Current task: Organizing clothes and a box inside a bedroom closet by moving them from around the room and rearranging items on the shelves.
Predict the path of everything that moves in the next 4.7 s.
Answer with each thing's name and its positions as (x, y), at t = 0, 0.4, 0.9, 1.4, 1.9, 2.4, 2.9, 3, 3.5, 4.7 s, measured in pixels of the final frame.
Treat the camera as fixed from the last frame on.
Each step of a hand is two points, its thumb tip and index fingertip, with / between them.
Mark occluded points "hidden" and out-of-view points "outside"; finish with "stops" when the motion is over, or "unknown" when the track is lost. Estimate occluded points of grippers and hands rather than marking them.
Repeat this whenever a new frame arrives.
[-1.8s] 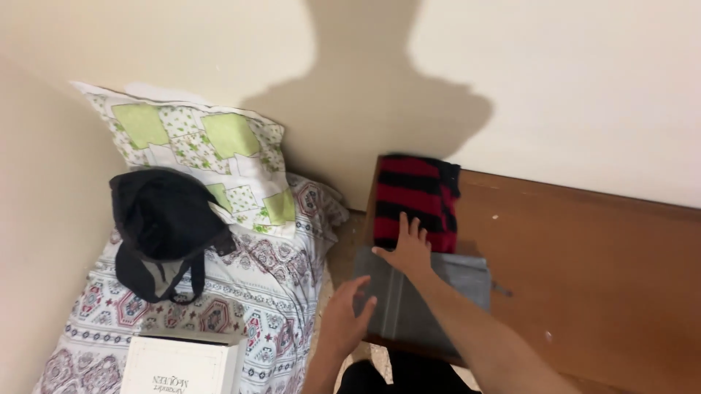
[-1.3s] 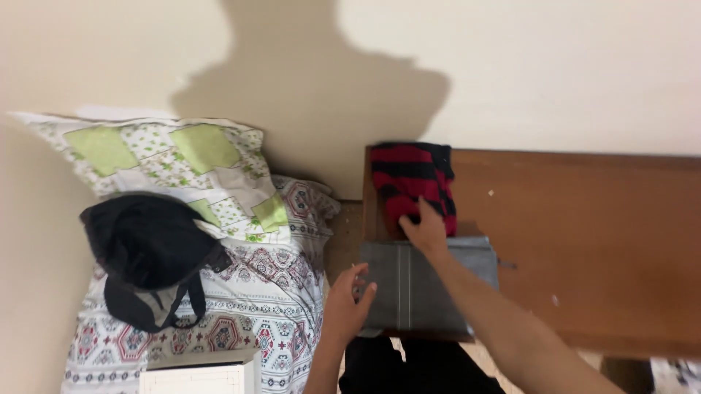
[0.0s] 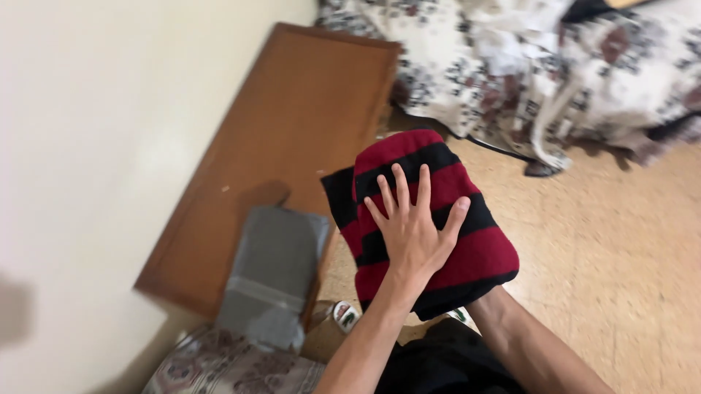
red and black striped sweater: (427, 222) (578, 244) outside outside outside outside outside outside outside outside
left hand: (460, 203)/(416, 167) (536, 233)/(482, 189) (656, 263)/(650, 266) outside outside outside outside outside outside outside
right hand: (413, 205)/(407, 176) (531, 245)/(524, 218) (663, 375)/(651, 342) outside outside outside outside outside outside outside

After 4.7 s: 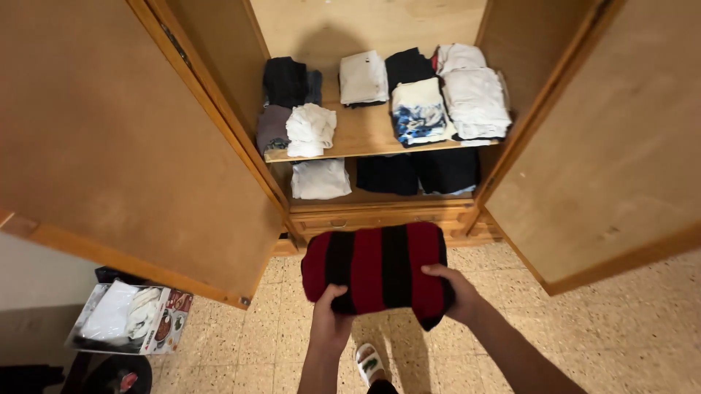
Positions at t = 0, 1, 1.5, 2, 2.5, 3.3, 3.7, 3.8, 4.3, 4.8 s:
red and black striped sweater: (378, 269) (341, 185) (343, 185) (338, 178) (331, 171) (331, 154) (319, 156) stops
left hand: (341, 286)/(342, 272) (322, 206)/(326, 200) (328, 194)/(328, 188) (322, 181)/(318, 172) (315, 170)/(309, 164) (338, 167)/(325, 151) (336, 172)/(321, 161) (333, 173)/(320, 163) (328, 161)/(321, 157) (346, 200)/(346, 194)
right hand: (425, 267)/(414, 266) (380, 195)/(375, 198) (380, 184)/(373, 185) (373, 178)/(367, 179) (361, 169)/(359, 167) (339, 172)/(341, 154) (348, 172)/(349, 159) (353, 168)/(352, 162) (382, 166)/(375, 165) (421, 213)/(416, 206)

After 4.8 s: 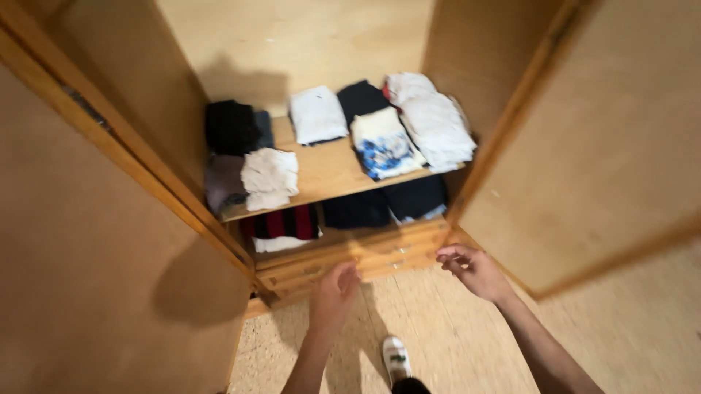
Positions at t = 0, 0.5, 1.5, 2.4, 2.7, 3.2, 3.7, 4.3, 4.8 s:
left hand: (358, 274)/(353, 263) outside/(546, 386) unknown
right hand: (448, 264)/(438, 255) outside unknown

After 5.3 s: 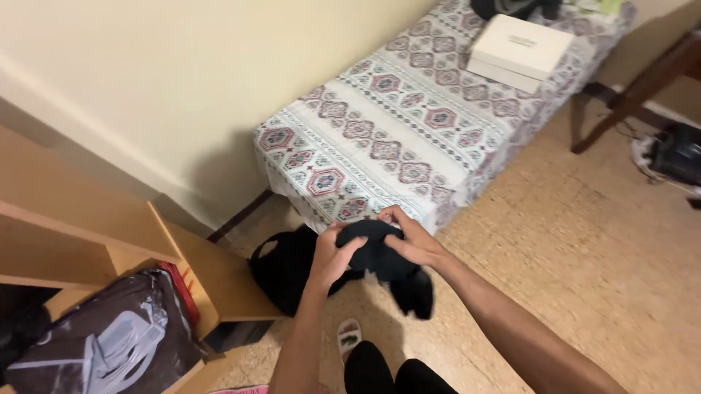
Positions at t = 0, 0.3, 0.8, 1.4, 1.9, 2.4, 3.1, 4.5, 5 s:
small black garment: (381, 256) (424, 303) outside outside (556, 382) (669, 307) outside outside outside
left hand: (362, 241)/(359, 236) (399, 280)/(390, 252) outside outside/(462, 381) (451, 358)/(467, 357) unknown
right hand: (389, 238)/(382, 220) (437, 277)/(437, 265) outside outside outside outside outside outside (694, 136)/(676, 128)

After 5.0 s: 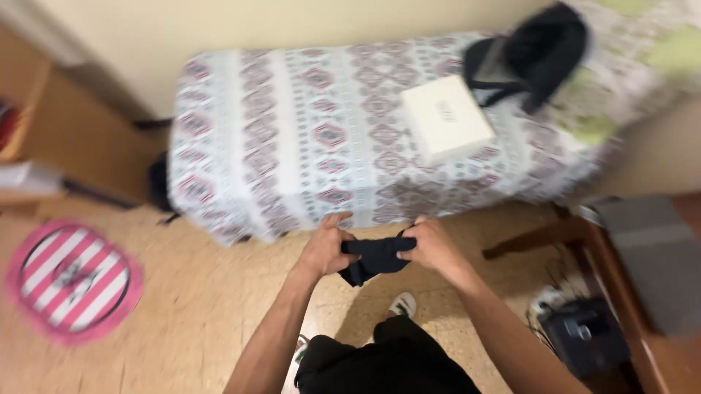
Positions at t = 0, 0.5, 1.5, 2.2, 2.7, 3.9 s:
small black garment: (375, 256) (226, 304) outside outside outside outside
left hand: (351, 256)/(353, 240) (142, 343)/(145, 337) outside outside outside unknown
right hand: (399, 258)/(401, 242) (210, 287)/(212, 278) outside outside outside unknown

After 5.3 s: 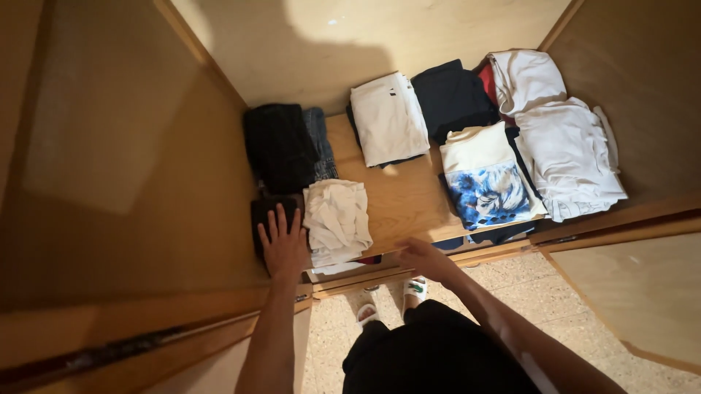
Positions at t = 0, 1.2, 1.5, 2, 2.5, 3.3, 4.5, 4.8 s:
crumpled white garment: (337, 221) (337, 221) (337, 221) (339, 229) (335, 223) (311, 195) stops
folded white garment with small black logo: (389, 119) (389, 119) (389, 119) (389, 119) (389, 119) (389, 119) (361, 123) (355, 120)
left hand: (306, 229)/(297, 208) (381, 244)/(370, 206) (370, 234)/(355, 220) (338, 241)/(312, 273) (336, 244)/(321, 251) (360, 224)/(341, 194) (349, 133)/(350, 140) (344, 132)/(337, 142)
right hand: (399, 254)/(396, 246) (470, 226)/(473, 192) (423, 231)/(432, 208) (359, 243)/(361, 225) (350, 237)/(354, 213) (436, 208)/(444, 177) (426, 217)/(440, 174) (426, 216)/(440, 174)

